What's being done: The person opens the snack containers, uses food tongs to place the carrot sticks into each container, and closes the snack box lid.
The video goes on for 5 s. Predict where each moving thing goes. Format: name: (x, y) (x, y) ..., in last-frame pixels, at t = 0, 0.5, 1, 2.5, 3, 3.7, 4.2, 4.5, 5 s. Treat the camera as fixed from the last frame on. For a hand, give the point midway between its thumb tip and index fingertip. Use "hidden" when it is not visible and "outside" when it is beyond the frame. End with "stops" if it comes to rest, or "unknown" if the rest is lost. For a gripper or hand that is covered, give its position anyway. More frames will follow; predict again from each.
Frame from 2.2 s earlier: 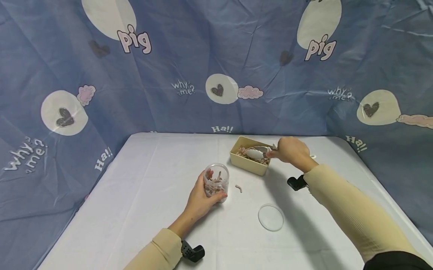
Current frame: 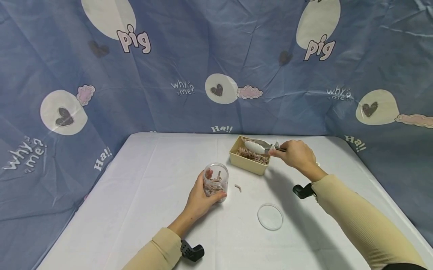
metal food tongs with white tips: (269, 149) (269, 147) (268, 147) (256, 145) (252, 148) (245, 154) (242, 162) (242, 165) (242, 167)
bunch of pinkish carrot sticks: (247, 145) (247, 143) (246, 143) (230, 140) (224, 144) (214, 153) (210, 161) (209, 163) (211, 166)
right hand: (270, 154) (270, 153) (269, 152) (259, 150) (254, 153) (246, 157) (243, 164) (243, 165) (244, 173)

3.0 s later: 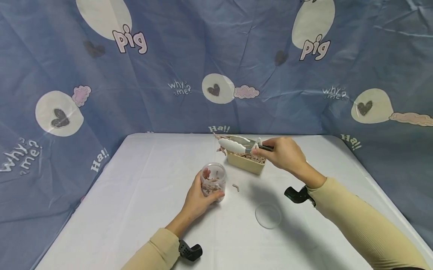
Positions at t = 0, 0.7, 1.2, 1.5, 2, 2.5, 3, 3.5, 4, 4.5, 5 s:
metal food tongs with white tips: (249, 147) (242, 153) (239, 162) (239, 165) (239, 167) (240, 169) (240, 169) (242, 169) (252, 150) (265, 150) (263, 152)
bunch of pinkish carrot sticks: (221, 144) (211, 152) (208, 161) (207, 163) (208, 166) (211, 169) (212, 169) hidden hidden hidden hidden
right hand: (251, 152) (243, 156) (240, 163) (240, 164) (241, 172) (240, 172) (241, 171) (242, 173) (253, 155) (269, 158) (265, 157)

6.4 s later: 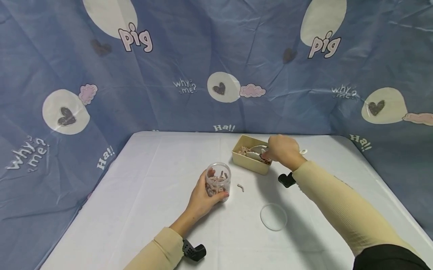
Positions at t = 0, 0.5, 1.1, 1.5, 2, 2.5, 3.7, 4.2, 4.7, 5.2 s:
metal food tongs with white tips: (263, 153) (267, 150) (271, 146) (271, 144) (269, 143) (261, 145) (247, 161) (249, 166) stops
bunch of pinkish carrot sticks: hidden hidden (247, 139) (245, 135) (239, 133) (228, 137) (208, 155) (210, 162) (218, 177) hidden
right hand: (264, 157) (269, 155) (273, 153) (273, 149) (271, 147) (262, 151) (249, 164) (251, 168) (252, 171) (251, 175)

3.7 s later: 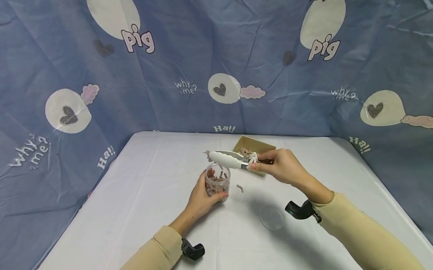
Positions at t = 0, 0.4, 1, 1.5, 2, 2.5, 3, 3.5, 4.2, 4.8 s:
metal food tongs with white tips: (247, 161) (249, 166) (250, 169) (250, 169) (250, 170) (250, 172) (249, 171) (248, 172) (249, 173) (258, 154)
bunch of pinkish carrot sticks: (208, 155) (210, 163) (218, 177) hidden hidden hidden hidden hidden hidden hidden
right hand: (248, 164) (251, 168) (251, 171) (251, 175) (252, 177) (253, 180) (253, 182) (254, 183) (252, 182) (258, 160)

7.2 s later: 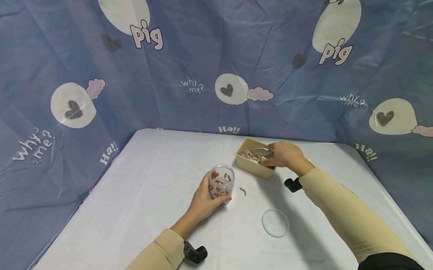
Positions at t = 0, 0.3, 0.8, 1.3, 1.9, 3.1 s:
metal food tongs with white tips: (265, 155) (264, 156) (262, 155) (266, 151) (273, 145) (263, 147)
bunch of pinkish carrot sticks: hidden hidden hidden (248, 143) (250, 135) (231, 131)
right hand: (261, 159) (260, 158) (260, 156) (265, 150) (274, 146) (263, 149)

